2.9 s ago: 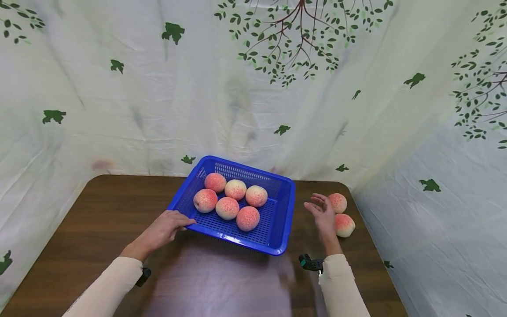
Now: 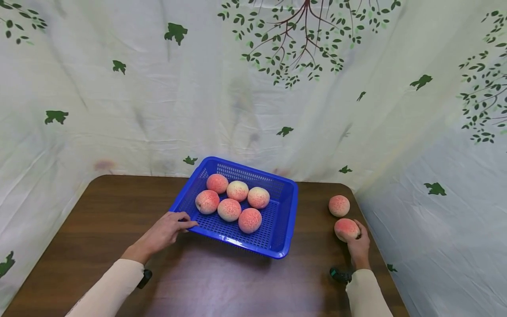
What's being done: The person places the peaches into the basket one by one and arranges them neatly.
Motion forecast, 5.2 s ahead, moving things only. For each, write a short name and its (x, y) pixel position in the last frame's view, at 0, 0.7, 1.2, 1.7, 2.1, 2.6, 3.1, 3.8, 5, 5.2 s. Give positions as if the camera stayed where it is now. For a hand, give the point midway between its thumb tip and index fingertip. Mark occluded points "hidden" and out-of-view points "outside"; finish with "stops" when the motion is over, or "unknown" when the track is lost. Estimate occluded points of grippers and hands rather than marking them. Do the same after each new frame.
pink and cream peach: (346, 230) (341, 226) (330, 214) (302, 200) (268, 196) (234, 202) (217, 209) (210, 216) stops
right hand: (341, 225) (334, 220) (323, 210) (294, 196) (260, 191) (225, 198) (209, 206) (200, 212) stops

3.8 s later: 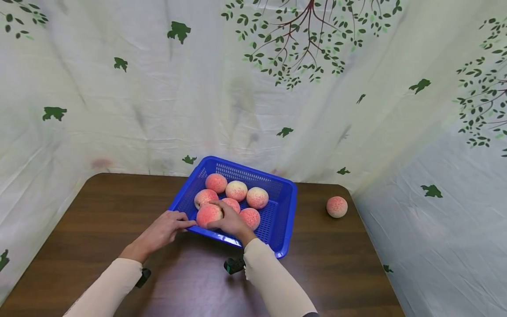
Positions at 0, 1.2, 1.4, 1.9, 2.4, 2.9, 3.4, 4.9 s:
right hand: (199, 211) (199, 212) (200, 213) (211, 211) (241, 199) (274, 191) (304, 192) (330, 203)

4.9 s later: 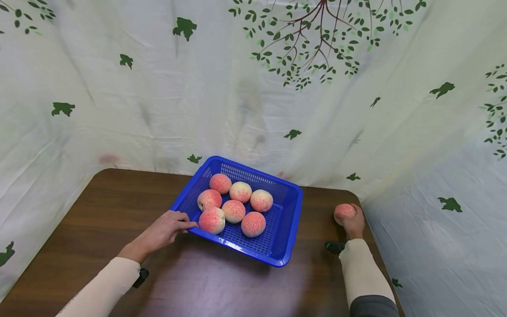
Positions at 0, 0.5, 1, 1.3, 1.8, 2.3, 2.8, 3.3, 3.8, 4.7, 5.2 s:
pink and cream peach: (344, 214) (339, 211) (327, 207) (318, 207) (297, 213) (278, 222) (267, 233) (267, 242) stops
right hand: (338, 210) (335, 204) (321, 201) (312, 202) (290, 208) (270, 217) (258, 230) (258, 242) (255, 241) (253, 230) (260, 218)

